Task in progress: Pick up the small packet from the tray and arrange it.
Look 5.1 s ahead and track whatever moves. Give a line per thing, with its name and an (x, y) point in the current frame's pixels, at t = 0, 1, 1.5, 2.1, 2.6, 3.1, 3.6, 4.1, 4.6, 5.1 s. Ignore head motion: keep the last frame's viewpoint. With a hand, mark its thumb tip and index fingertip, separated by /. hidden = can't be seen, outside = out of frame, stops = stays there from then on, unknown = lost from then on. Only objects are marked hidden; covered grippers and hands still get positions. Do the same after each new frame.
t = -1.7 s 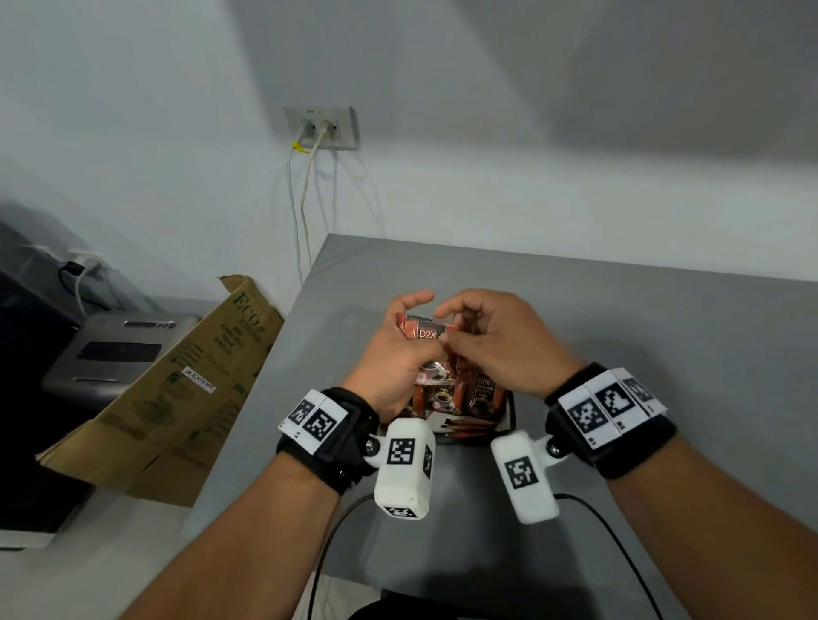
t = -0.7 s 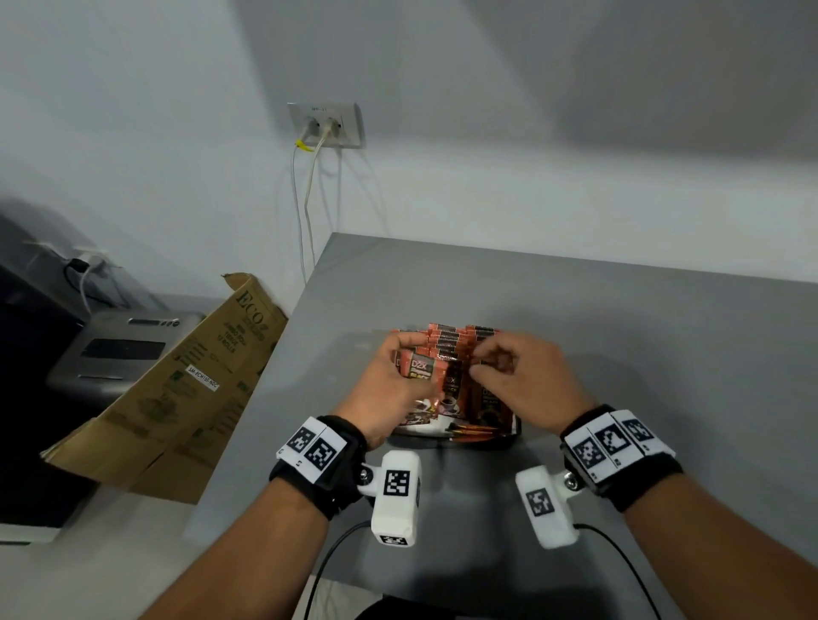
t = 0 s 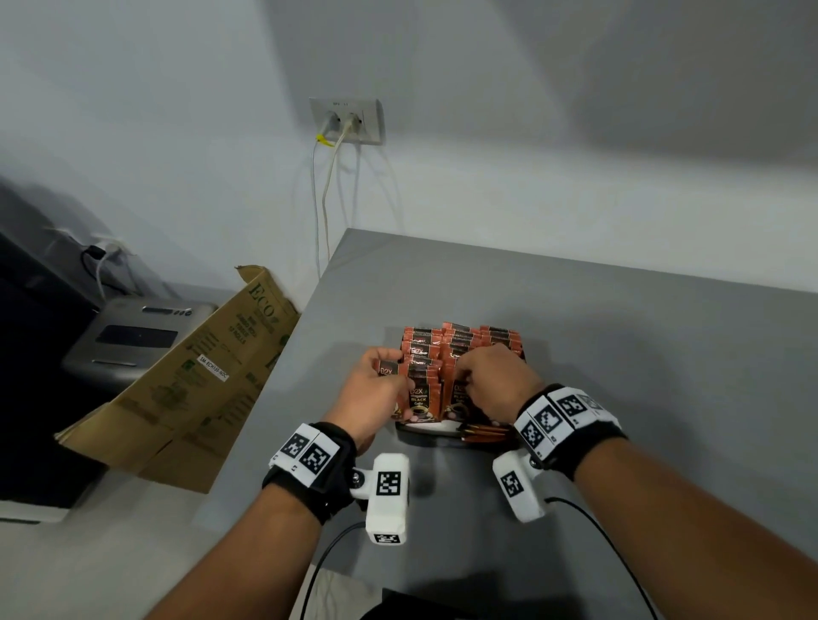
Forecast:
bunch of orange-black coffee packets: (390, 369) (379, 382) (445, 371) (459, 400) (459, 400) hidden hidden hidden hidden hidden
bunch of orange-black coffee packets: (482, 433) (482, 433) (482, 433) (482, 433) (492, 423) (476, 375) (478, 389) (468, 368) (445, 352) (460, 371)
orange-black coffee packet: hidden hidden hidden hidden hidden hidden hidden hidden (492, 351) (522, 314)
left hand: (402, 394)/(404, 359) (381, 380)/(390, 354) (432, 384)/(424, 361) (422, 394)/(433, 376) (432, 396)/(447, 376) (499, 364)/(497, 356) (485, 367)/(495, 325) (488, 362)/(482, 337) (482, 361)/(466, 355) (457, 359)/(462, 329)
right hand: (476, 379)/(453, 381) (444, 396)/(424, 396) (467, 357)/(457, 353) (486, 388)/(477, 380) (495, 425)/(481, 426) (490, 371)/(485, 368) (469, 426)/(455, 336) (504, 369)/(510, 339) (508, 349)/(515, 327) (523, 316)/(521, 319)

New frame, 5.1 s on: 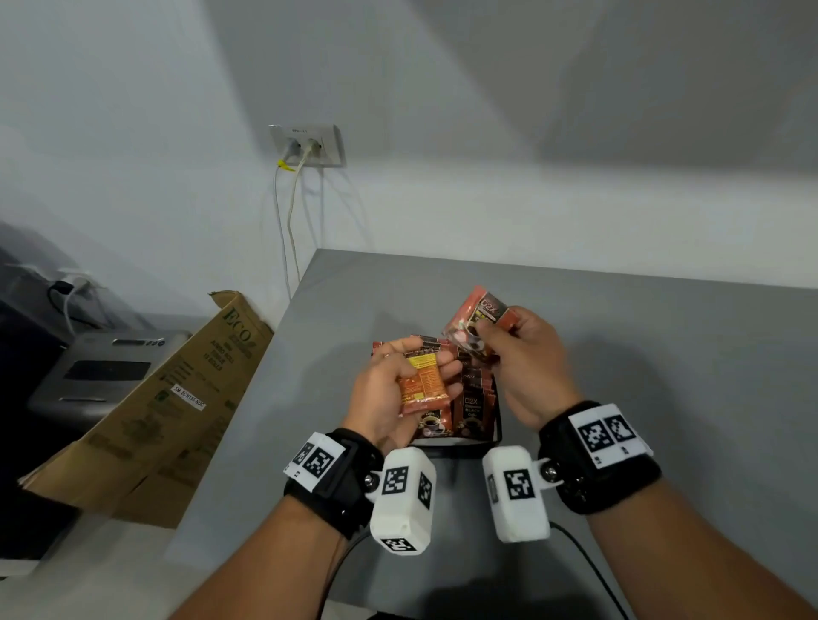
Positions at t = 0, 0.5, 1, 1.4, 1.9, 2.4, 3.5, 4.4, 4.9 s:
bunch of orange-black coffee packets: (422, 381) (411, 388) (415, 355) (416, 367) (424, 381) (434, 399) (383, 386) (387, 410) hidden
orange-black coffee packet: (477, 321) (466, 340) (472, 350) (507, 357) (456, 361) hidden hidden hidden hidden
left hand: (418, 369)/(422, 340) (417, 326)/(430, 356) (438, 363)/(433, 345) (420, 373)/(431, 360) (432, 347)/(446, 346) (448, 382)/(445, 352) (393, 401)/(387, 369) (385, 407)/(385, 385) (393, 412)/(404, 411)
right hand: (478, 323)/(476, 326) (484, 339)/(484, 341) (475, 340)/(476, 330) (509, 360)/(506, 332) (462, 368)/(463, 334) (428, 428)/(405, 351) (490, 401)/(479, 401) (451, 406)/(437, 405) (465, 402)/(459, 396)

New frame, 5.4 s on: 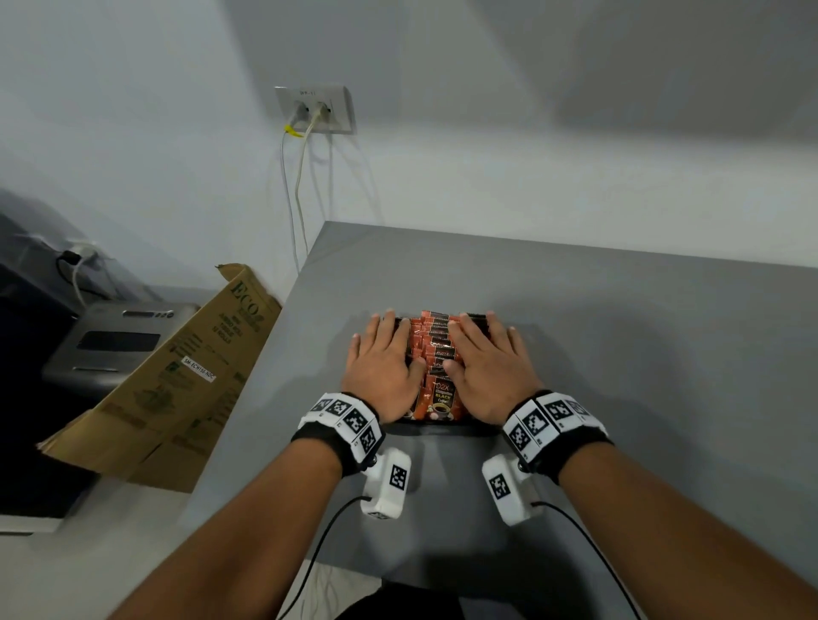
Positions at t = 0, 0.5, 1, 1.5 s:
left hand: (421, 353)/(406, 315) (420, 361)/(403, 321) (405, 346)/(388, 309) (382, 359)/(378, 343)
right hand: (447, 358)/(452, 321) (438, 367)/(447, 325) (465, 344)/(479, 305) (500, 352)/(504, 336)

